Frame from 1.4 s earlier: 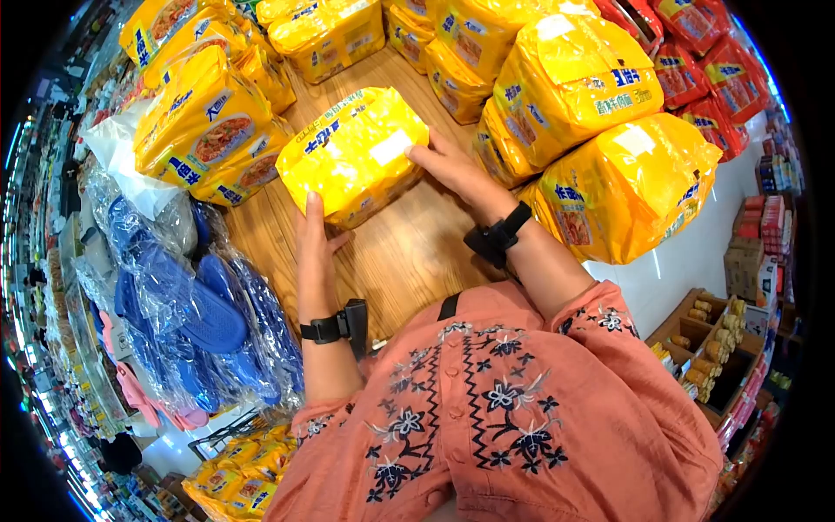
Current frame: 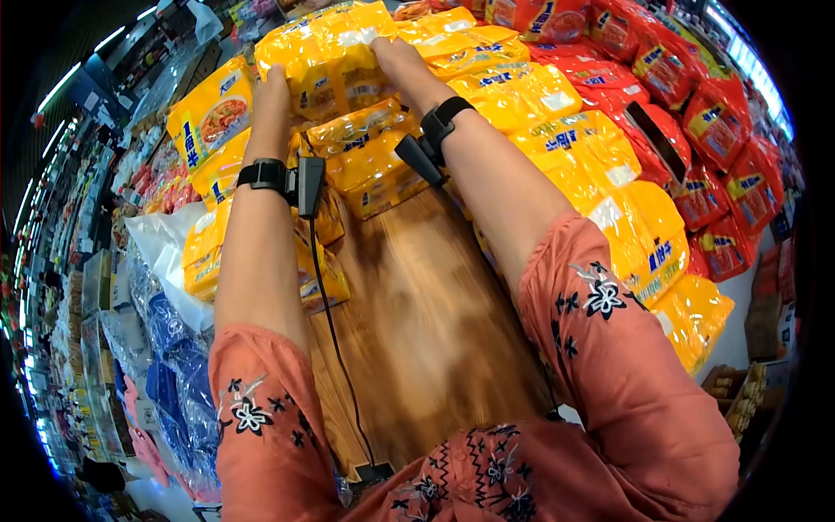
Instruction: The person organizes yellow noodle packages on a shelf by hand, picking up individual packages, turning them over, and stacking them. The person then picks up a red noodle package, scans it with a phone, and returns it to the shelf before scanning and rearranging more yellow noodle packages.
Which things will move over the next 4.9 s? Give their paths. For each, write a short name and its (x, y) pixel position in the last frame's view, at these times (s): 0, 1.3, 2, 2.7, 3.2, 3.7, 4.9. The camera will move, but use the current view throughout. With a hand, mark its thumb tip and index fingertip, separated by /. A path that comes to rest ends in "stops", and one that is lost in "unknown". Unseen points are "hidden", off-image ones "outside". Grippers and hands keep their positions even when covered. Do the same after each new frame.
yellow noodle multipack: (326, 59) (339, 90) (337, 117) stops
yellow noodle multipack: (209, 251) (209, 251) (234, 281) (397, 368) (429, 411) (415, 368) (412, 349)
white plastic bag: (167, 258) (167, 258) (167, 258) (167, 258) (167, 258) (167, 258) (210, 241)
left hand: (279, 64)/(292, 72) (310, 83)/(303, 92) (186, 275)/(189, 275) (358, 369)/(340, 350) (365, 377)/(358, 366) (358, 340)/(355, 336) (201, 219)/(174, 231)
right hand: (374, 43)/(373, 50) (376, 83)/(387, 79) (271, 220)/(276, 223) (448, 311)/(433, 306) (467, 354)/(452, 352) (457, 323)/(450, 322) (459, 317)/(456, 319)

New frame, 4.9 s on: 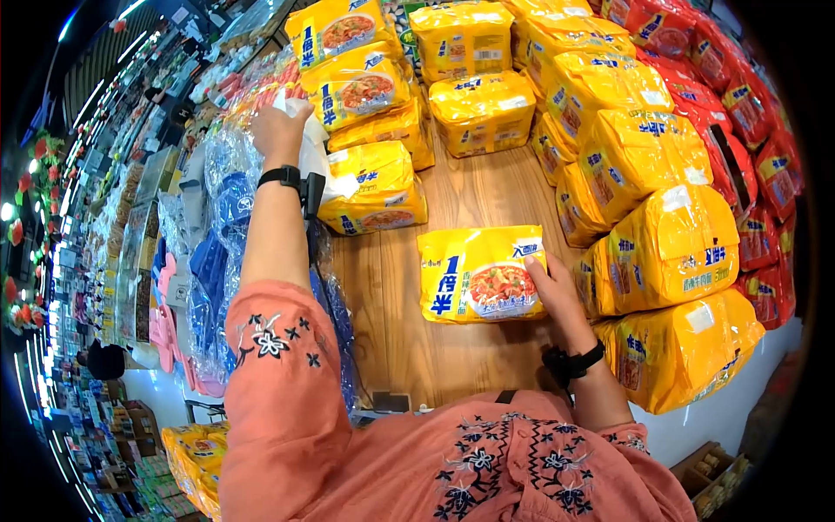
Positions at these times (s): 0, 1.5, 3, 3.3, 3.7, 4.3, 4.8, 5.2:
yellow noodle multipack: (483, 273) (481, 270) (480, 266) (482, 266) (483, 273) (485, 265) (482, 270) (456, 257)
white plastic bag: (305, 134) (199, 258) stops
left hand: (306, 109)/(273, 115) (145, 181)/(129, 156) (424, 273)/(437, 275) (421, 268)/(433, 268) (413, 263)/(430, 266) (419, 270)/(434, 271) (427, 283)/(437, 282) (398, 279)/(418, 264)
right hand: (531, 259)/(525, 263) (537, 263)/(524, 266) (543, 261)/(524, 266) (546, 258)/(526, 264) (553, 256)/(530, 259) (552, 267)/(534, 272) (545, 274)/(530, 271) (506, 310)/(501, 279)

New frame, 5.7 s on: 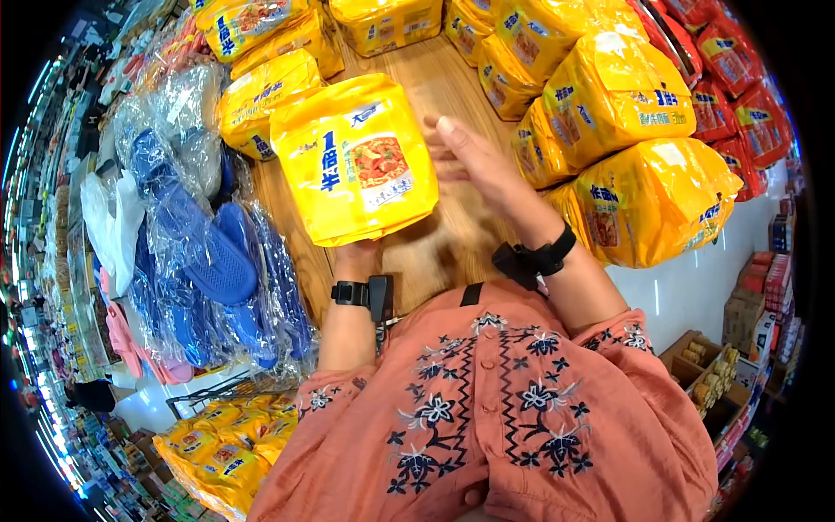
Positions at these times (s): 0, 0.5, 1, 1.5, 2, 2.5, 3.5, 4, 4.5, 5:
yellow noodle multipack: (355, 159) (418, 147) (394, 155) (356, 183) (347, 190) (403, 147) (389, 153) (389, 172) (392, 174) (393, 178)
left hand: (333, 194)/(353, 173) (348, 158)/(371, 147) (353, 156)/(367, 145) (307, 197)/(319, 182) (281, 215)/(294, 196) (334, 175)/(355, 167) (326, 158)/(338, 150) (328, 180)/(337, 172) (325, 190)/(332, 174) (344, 200)/(335, 182)
right hand: (446, 124)/(424, 128) (469, 126)/(431, 131) (441, 137)/(423, 138) (424, 149)/(418, 146) (408, 132)/(394, 145) (470, 105)/(449, 114) (467, 141)/(455, 133) (468, 177)/(455, 168) (461, 169)/(451, 144) (458, 181)/(452, 149)

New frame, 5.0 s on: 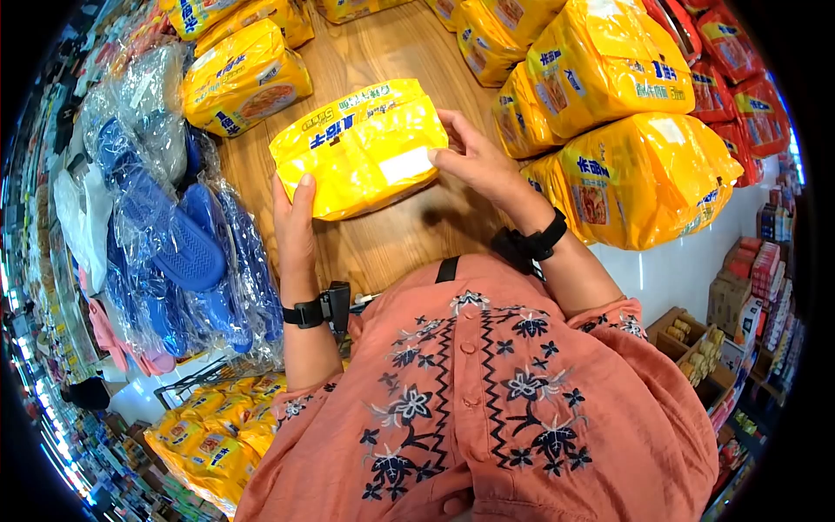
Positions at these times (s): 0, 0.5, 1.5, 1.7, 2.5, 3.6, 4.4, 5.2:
yellow noodle multipack: (359, 149) (358, 149) (360, 145) (361, 144) (357, 140) outside outside outside
left hand: (307, 175)/(299, 156) (307, 178)/(299, 157) (307, 177)/(300, 157) (306, 178)/(299, 160) (311, 190)/(308, 177) (287, 65)/(295, 55) outside outside

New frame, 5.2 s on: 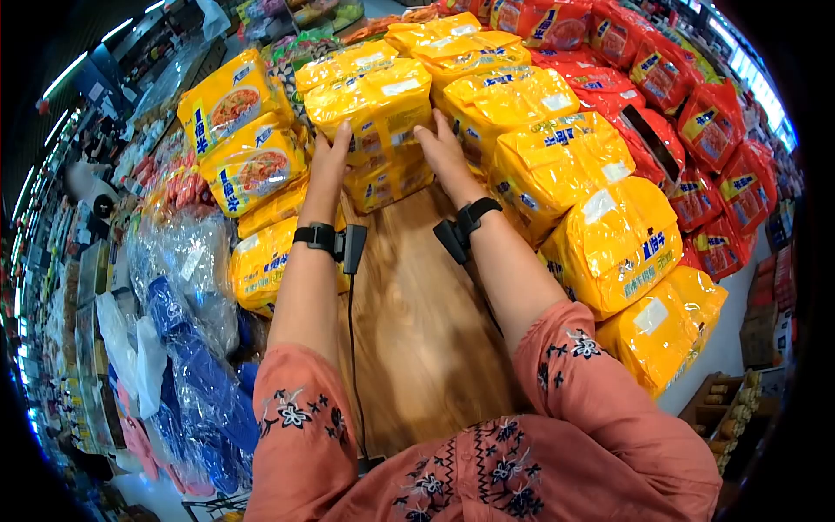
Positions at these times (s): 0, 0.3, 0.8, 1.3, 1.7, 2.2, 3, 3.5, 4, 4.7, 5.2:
yellow noodle multipack: (370, 108) (372, 120) (369, 115) (368, 119) (372, 152) (372, 152) (372, 152) hidden hidden hidden hidden
yellow noodle multipack: (265, 266) (265, 266) (265, 266) (265, 266) (265, 266) (284, 271) (309, 276) (399, 315) (396, 310) (386, 288) (384, 286)
left hand: (348, 122)/(334, 126) (348, 138)/(328, 146) (353, 146)/(335, 152) (349, 153)/(344, 153) (275, 230)/(268, 227) (250, 296)/(239, 299) (274, 319)/(274, 315) (372, 370)/(342, 351) (367, 345)/(356, 330) (334, 310)/(335, 303) (331, 307)/(339, 304)
right hand: (417, 126)/(437, 110) (427, 160)/(440, 144) (411, 147)/(419, 132) (413, 155)/(419, 139) (408, 223)/(407, 213) (328, 264)/(332, 257) (354, 256)/(362, 261) (470, 307)/(470, 305) (451, 314)/(445, 302) (444, 271)/(439, 261) (444, 270)/(437, 258)

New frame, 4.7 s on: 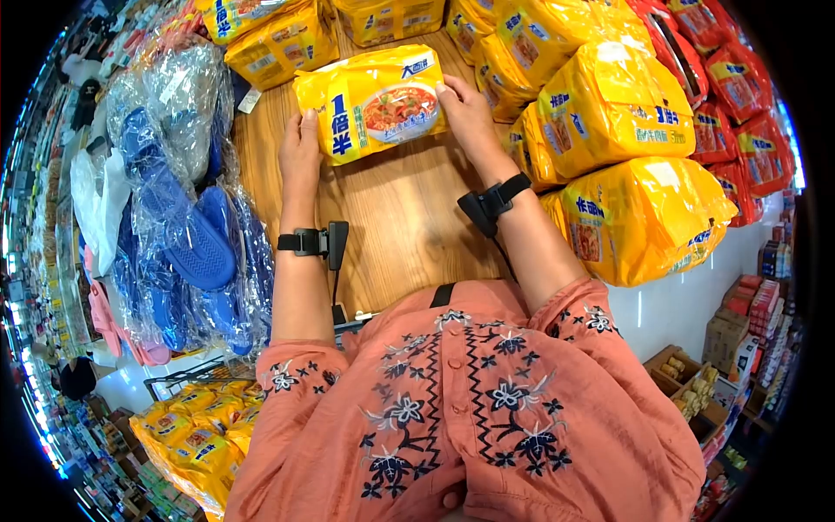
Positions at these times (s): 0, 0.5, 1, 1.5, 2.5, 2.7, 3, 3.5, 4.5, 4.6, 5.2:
yellow noodle multipack: (372, 103) (370, 100) (371, 101) (371, 106) (379, 124) (378, 127) (378, 127) (379, 129) (386, 204) stops
left hand: (310, 112)/(313, 114) (307, 110)/(318, 115) (307, 112)/(318, 117) (309, 118)/(319, 121) (328, 160)/(328, 149) (314, 164)/(317, 153) (317, 142)/(325, 140) (322, 151)/(327, 145) (331, 240)/(334, 223) (335, 250)/(336, 228) (312, 195)/(309, 185)

